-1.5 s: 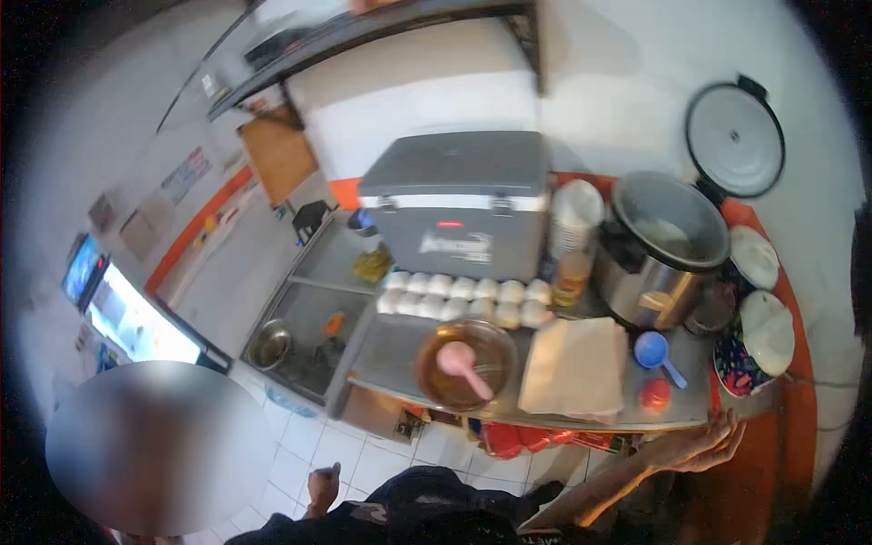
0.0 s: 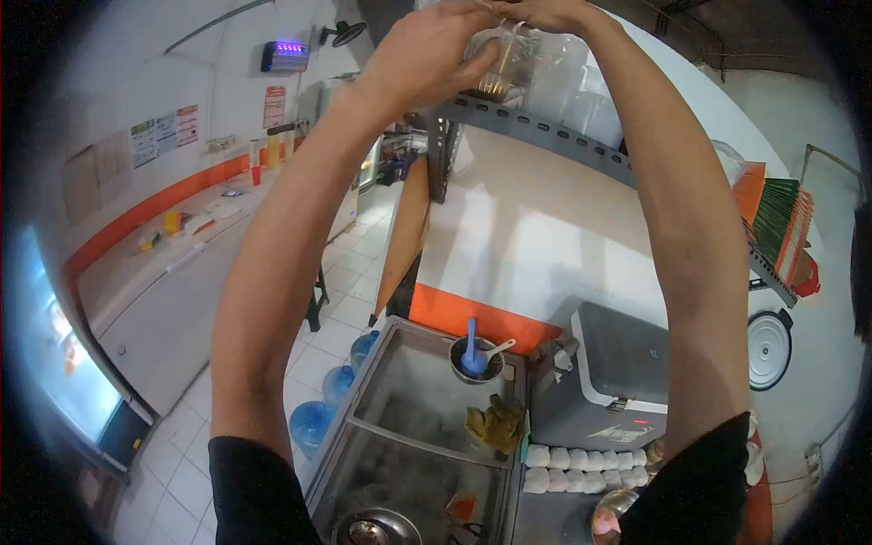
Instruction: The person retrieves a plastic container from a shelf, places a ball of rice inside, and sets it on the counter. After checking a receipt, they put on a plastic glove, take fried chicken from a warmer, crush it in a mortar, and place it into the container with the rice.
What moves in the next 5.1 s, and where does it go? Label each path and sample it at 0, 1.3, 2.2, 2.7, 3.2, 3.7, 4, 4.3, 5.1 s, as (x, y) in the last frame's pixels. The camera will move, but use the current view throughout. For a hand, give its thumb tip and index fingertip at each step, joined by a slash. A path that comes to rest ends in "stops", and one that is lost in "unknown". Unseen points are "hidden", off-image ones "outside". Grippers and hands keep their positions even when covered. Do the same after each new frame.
clear plastic clamshell container: (501, 61) (493, 56) (505, 56) (692, 288) (734, 495) outside hidden hidden hidden
left hand: (489, 53)/(486, 18) (477, 49)/(469, 34) (498, 39)/(476, 21) unknown
right hand: (483, 11)/(483, 8) (480, 13)/(489, 3) outside unknown

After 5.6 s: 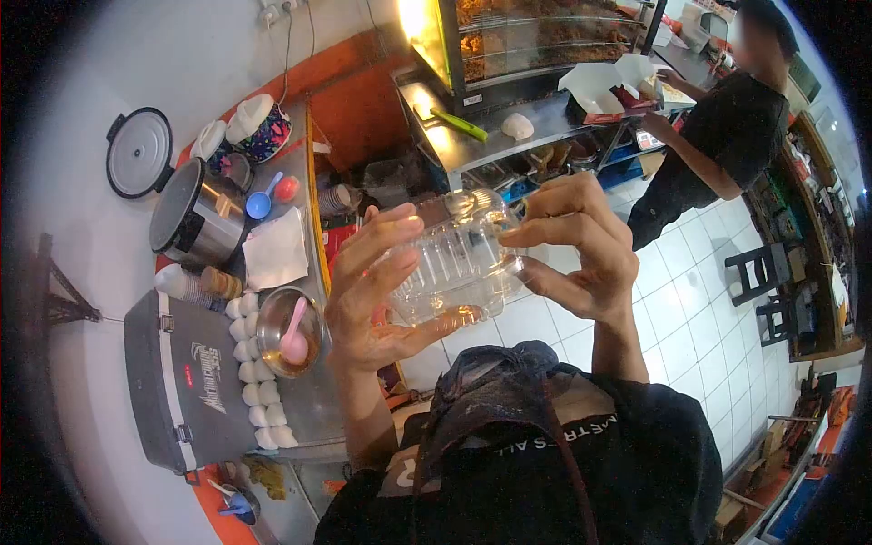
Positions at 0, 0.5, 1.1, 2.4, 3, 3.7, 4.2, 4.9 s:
clear plastic clamshell container: (452, 259) (475, 256) (565, 228) (532, 135) (519, 174) (536, 146) (539, 139) (519, 122)
paper-wrapped rice ball: (518, 127) (518, 127) (518, 127) (518, 127) (510, 137) (519, 118) stops
left hand: (473, 315)/(417, 247) (489, 314)/(444, 258) (549, 285)/(515, 166) (496, 103)/(509, 103) (486, 159)/(467, 162) (498, 123)/(504, 124) (514, 112)/(512, 116) (501, 103)/(498, 108)
right hand: (510, 270)/(511, 231) (527, 262)/(541, 226) (605, 239)/(622, 218) (543, 97)/(537, 94) (503, 143)/(516, 128) (521, 127)/(512, 112) (528, 113)/(521, 102) (575, 132)/(554, 116)

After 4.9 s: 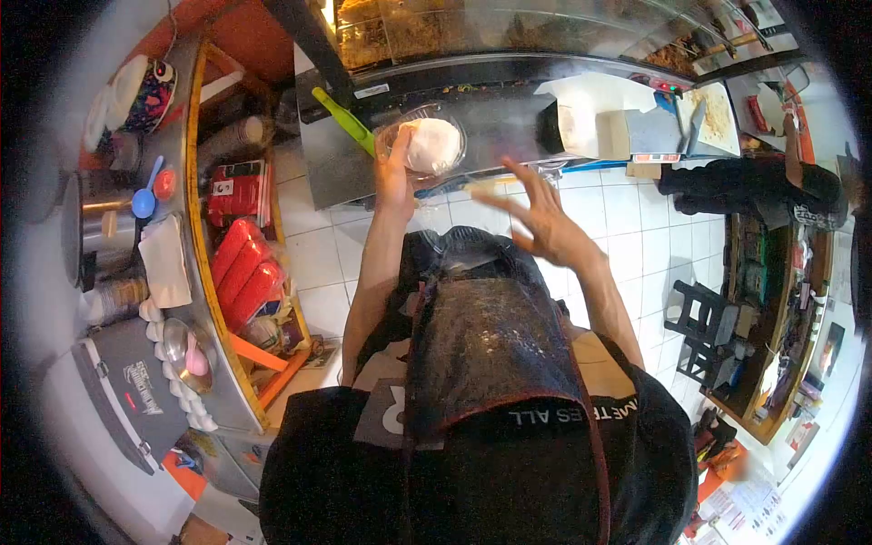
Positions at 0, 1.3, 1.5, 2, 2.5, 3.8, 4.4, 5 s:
clear plastic clamshell container: (429, 163) (480, 231) (480, 245) (477, 260) stops
paper-wrapped rice ball: (432, 146) (482, 231) (483, 243) (478, 260) stops
left hand: (405, 127)/(405, 122) (441, 206)/(451, 179) (446, 222)/(458, 196) (439, 223)/(455, 221) (443, 233)/(447, 235) (440, 237)/(444, 242) (436, 230)/(444, 238) (436, 229)/(446, 238)
right hand: (512, 221)/(483, 192) (529, 197)/(519, 192) (525, 220)/(516, 217) (516, 237)/(512, 241) stops

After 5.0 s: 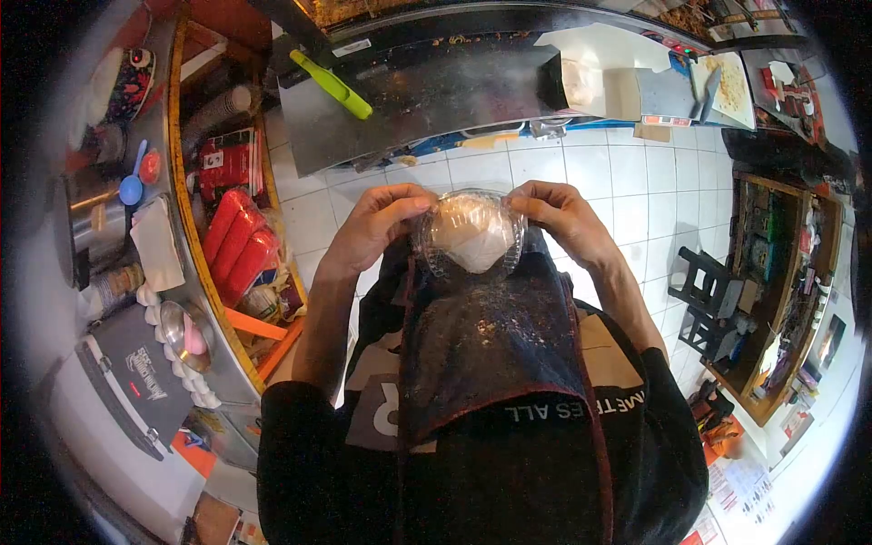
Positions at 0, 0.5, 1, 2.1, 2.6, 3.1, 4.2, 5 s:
clear plastic clamshell container: (471, 234) (476, 235) (478, 240) (479, 236) (508, 187) (655, 154) (751, 85) (765, 86)
paper-wrapped rice ball: (473, 234) (478, 234) (478, 240) (479, 237) (510, 187) (653, 152) (750, 84) (765, 86)
red and white paper takeaway box: (597, 82) (597, 82) (597, 82) (597, 82) (597, 82) (606, 75) (538, 80) (621, 71)
left hand: (421, 195)/(434, 204) (430, 192)/(453, 192) (436, 197)/(467, 194) (441, 202)/(462, 202) (505, 161)/(503, 144) (653, 128)/(639, 110) (548, 103)/(526, 112) (606, 99)/(577, 93)
right hand: (517, 201)/(507, 205) (519, 196)/(511, 206) (520, 202)/(510, 219) (517, 202)/(505, 207) (568, 156)/(551, 151) (692, 169)/(678, 156) (763, 87)/(760, 100) (768, 111)/(761, 111)

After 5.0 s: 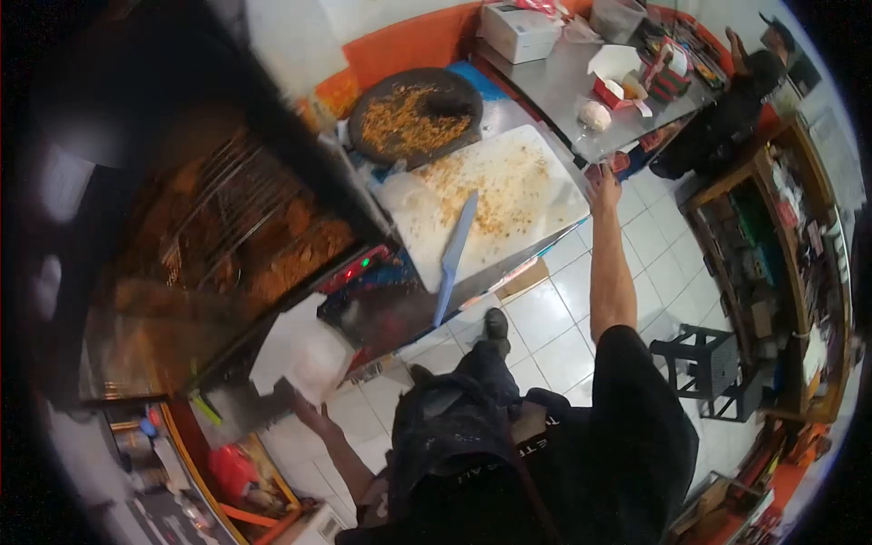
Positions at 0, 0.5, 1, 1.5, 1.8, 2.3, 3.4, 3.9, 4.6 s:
red and white paper takeaway box: (305, 354) (306, 360) (298, 367) (298, 367) (298, 367) (298, 367) (304, 365) (320, 366) (310, 356)
left hand: (296, 392)/(294, 386) (292, 395)/(292, 392) (283, 426)/(282, 418) (273, 425)/(269, 415) (278, 410)/(272, 402) (273, 410)/(268, 404) (274, 375)/(256, 366) (300, 391)/(293, 380) (259, 387)/(241, 378)
right hand: (602, 159)/(602, 162) (442, 254)/(448, 233) (241, 339)/(231, 300) (294, 337)/(293, 309) (340, 361)/(341, 343) (310, 363)/(308, 348) (209, 306)/(199, 269) (310, 308)/(309, 283) (277, 280)/(277, 249)

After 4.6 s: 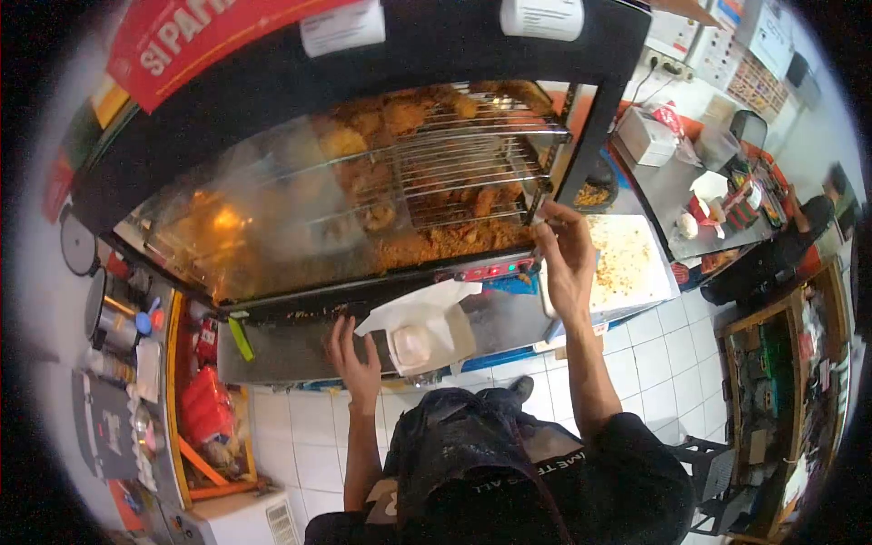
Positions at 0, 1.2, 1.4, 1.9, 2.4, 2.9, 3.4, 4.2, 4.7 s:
printed order receipt: (542, 15) (529, 21) (534, 19) (534, 34) (534, 35) (535, 36) (534, 37) (532, 39) (537, 27)
left hand: (368, 333)/(353, 315) (361, 375)/(351, 366) stops
right hand: (543, 223)/(547, 203) (564, 47)/(563, 46) (575, 42)/(566, 44) (575, 38)/(565, 42) (575, 37)/(566, 44) (577, 39)/(567, 43) (581, 33)/(570, 39) (572, 23)/(559, 33) (572, 28)/(565, 29)

